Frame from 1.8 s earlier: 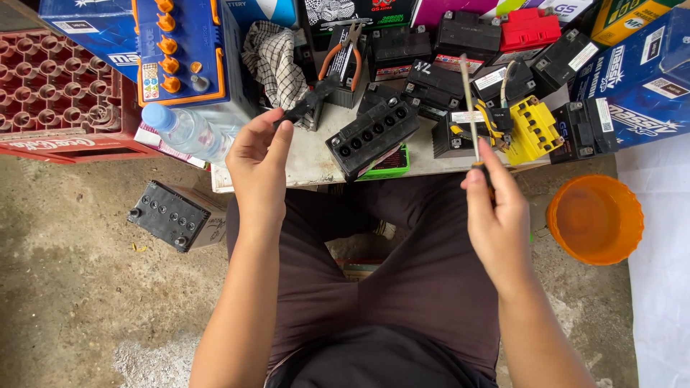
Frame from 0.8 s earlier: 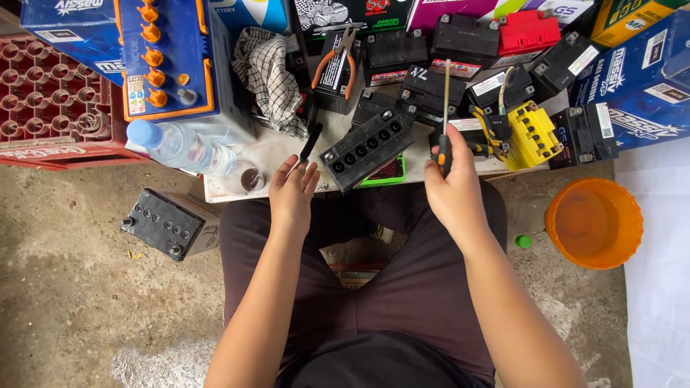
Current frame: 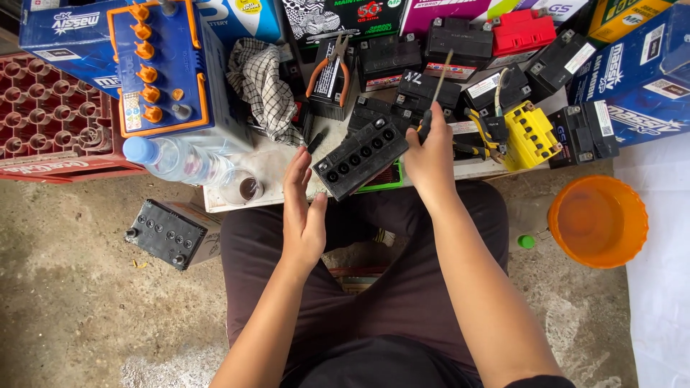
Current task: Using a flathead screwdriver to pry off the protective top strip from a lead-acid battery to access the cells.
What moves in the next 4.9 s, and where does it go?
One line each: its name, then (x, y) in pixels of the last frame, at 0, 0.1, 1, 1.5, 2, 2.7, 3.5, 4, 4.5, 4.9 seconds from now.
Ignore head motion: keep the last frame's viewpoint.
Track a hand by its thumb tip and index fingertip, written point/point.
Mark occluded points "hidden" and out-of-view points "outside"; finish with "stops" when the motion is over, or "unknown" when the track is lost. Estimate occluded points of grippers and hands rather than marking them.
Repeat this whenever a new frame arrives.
black Yuasa lead-acid battery: (361, 157) (361, 157) (363, 156) (363, 157) (360, 158) (492, 221) (687, 279) (673, 275) outside (680, 236)
flathead screwdriver with black and orange handle: (434, 102) (426, 96) (410, 99) (387, 94) stops
left hand: (320, 194)/(304, 155) (330, 194)/(304, 152) (367, 192)/(330, 152) (366, 194)/(329, 154) (373, 191)/(331, 153) (475, 265)/(444, 191) (670, 304)/(663, 243) (689, 275)/(638, 228) (544, 263)/(552, 255) (548, 259)/(554, 251)
right hand: (413, 132)/(438, 108) (408, 130)/(433, 100) (416, 128)/(417, 108) (418, 128)/(412, 109) (426, 119)/(367, 119) (626, 238)/(519, 169) (672, 308)/(635, 242) outside/(664, 270) (677, 248)/outside (661, 234)/outside

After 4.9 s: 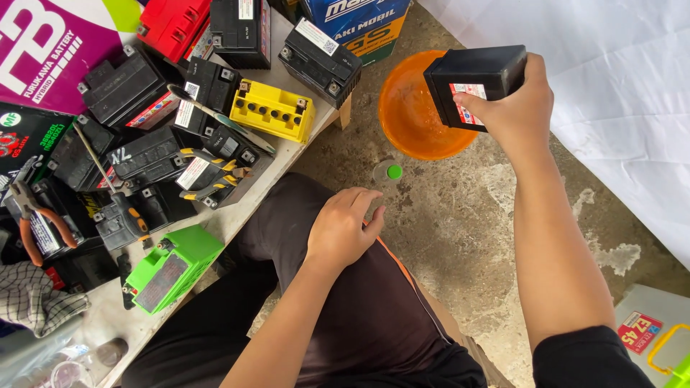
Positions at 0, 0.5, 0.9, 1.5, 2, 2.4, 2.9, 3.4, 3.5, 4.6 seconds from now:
black Yuasa lead-acid battery: (474, 86) (465, 91) (458, 88) (443, 92) (446, 87) (448, 93) (453, 93) (458, 95) stops
left hand: (379, 208)/(379, 196) (383, 207)/(381, 194) (383, 205)/(380, 193) (385, 198)/(381, 179) (386, 197)/(380, 181) (384, 197)/(380, 182) (382, 198)/(378, 184) stops
right hand: (459, 97)/(508, 66) (453, 103)/(499, 63) (444, 102)/(491, 50) (430, 110)/(472, 68) (437, 103)/(479, 69) (434, 102)/(483, 60) (438, 100)/(484, 65) (444, 98)/(489, 72) (445, 101)/(488, 76) (444, 95)/(494, 61)

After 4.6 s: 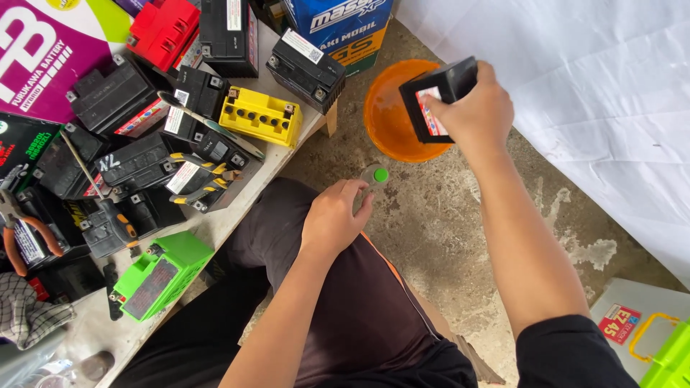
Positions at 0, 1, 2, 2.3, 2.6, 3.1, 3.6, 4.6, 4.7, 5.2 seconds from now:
black Yuasa lead-acid battery: (438, 99) (437, 117) (434, 96) (435, 88) (431, 96) (446, 88) (452, 91) (480, 80) (479, 80) (471, 74)
left hand: (368, 197)/(364, 188) (369, 199)/(365, 189) (369, 197)/(364, 188) (368, 197)/(365, 188) (374, 197)/(370, 179) (459, 129)/(459, 48) (458, 127)/(449, 80) (461, 113)/(443, 66) (461, 114)/(445, 64) (455, 109)/(437, 65)
right hand: (424, 98)/(469, 66) (423, 119)/(470, 91) (421, 100)/(458, 64) (422, 91)/(461, 52) (415, 108)/(449, 57) (439, 118)/(442, 55) (449, 126)/(457, 34) (648, 24)/outside (594, 22)/(517, 0) (570, 66)/(486, 42)

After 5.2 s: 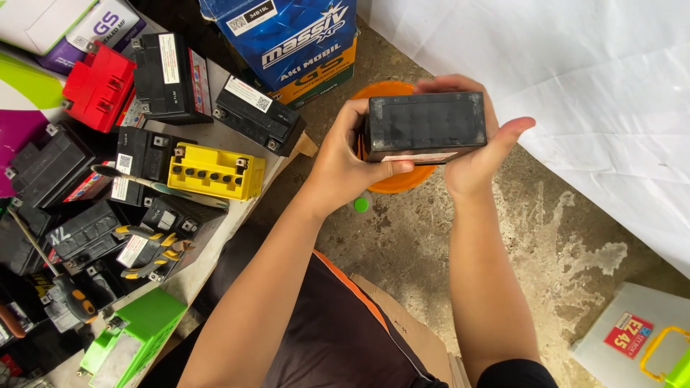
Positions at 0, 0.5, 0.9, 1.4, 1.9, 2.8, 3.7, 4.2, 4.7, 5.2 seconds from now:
black Yuasa lead-acid battery: (424, 127) (448, 127) (445, 133) (448, 134) (420, 141) (409, 133) (415, 133) (465, 126) (449, 127) (444, 133)
left hand: (411, 165)/(388, 113) (320, 93)/(367, 30) (300, 103)/(347, 19) (261, 110)/(305, 21) (393, 133)/(396, 116) (359, 112)/(380, 109) (374, 112)/(389, 108) (291, 84)/(359, 31) (319, 91)/(368, 33) (336, 105)/(388, 38)
right hand: (532, 128)/(439, 89) (518, 140)/(490, 102) (500, 142)/(483, 112) (508, 142)/(489, 121) (463, 150)/(452, 112) (615, 98)/(586, 18) (532, 149)/(459, 72) (489, 141)/(514, 102) (460, 150)/(495, 108) (453, 155)/(488, 111)

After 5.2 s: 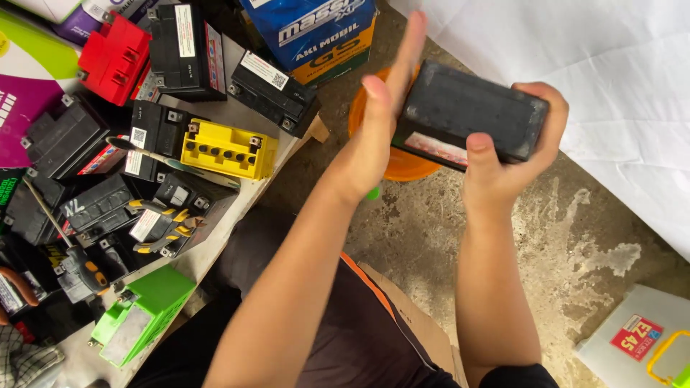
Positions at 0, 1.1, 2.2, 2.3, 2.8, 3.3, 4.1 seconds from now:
black Yuasa lead-acid battery: (470, 115) (477, 116) (496, 110) (476, 113) (443, 151) (379, 235) (401, 311)
left hand: (363, 79)/(416, 13) (443, 101)/(451, 73) (465, 95)/(467, 62) (453, 98)/(456, 66) (326, 125)/(376, 134) (337, 226)/(364, 225) (383, 351)/(383, 271)
right hand: (480, 138)/(518, 94) (475, 151)/(521, 92) (516, 146)/(539, 81) (492, 135)/(518, 86) (430, 179)/(484, 125) (366, 330)/(400, 291) (408, 326)/(443, 257)

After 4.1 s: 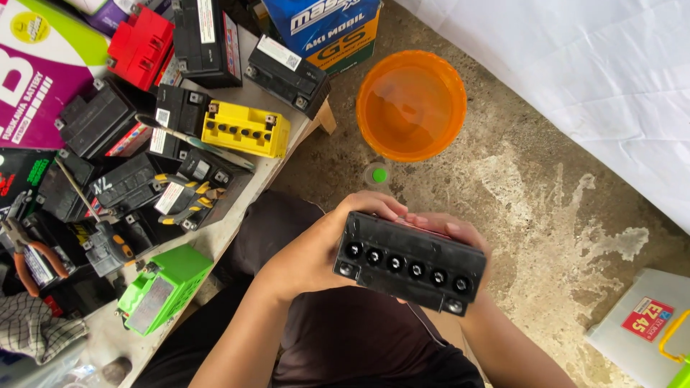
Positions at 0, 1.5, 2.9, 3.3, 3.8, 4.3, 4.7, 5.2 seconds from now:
black Yuasa lead-acid battery: (410, 262) (391, 183) (430, 89) (432, 87) (424, 106) (429, 109) (474, 63) (472, 67)
left hand: (394, 288)/(393, 216) (386, 186)/(379, 164) (355, 195)/(365, 189) (353, 194)/(364, 186) (350, 193)/(359, 183) (360, 178)/(354, 151) (363, 179)/(360, 155) (361, 181)/(358, 161)
right hand: (416, 283)/(449, 218) (469, 238)/(452, 164) (412, 93)/(459, 59) (413, 91)/(467, 58) (406, 107)/(453, 78) (412, 110)/(464, 84) (443, 80)/(511, 52) (439, 77)/(516, 41)

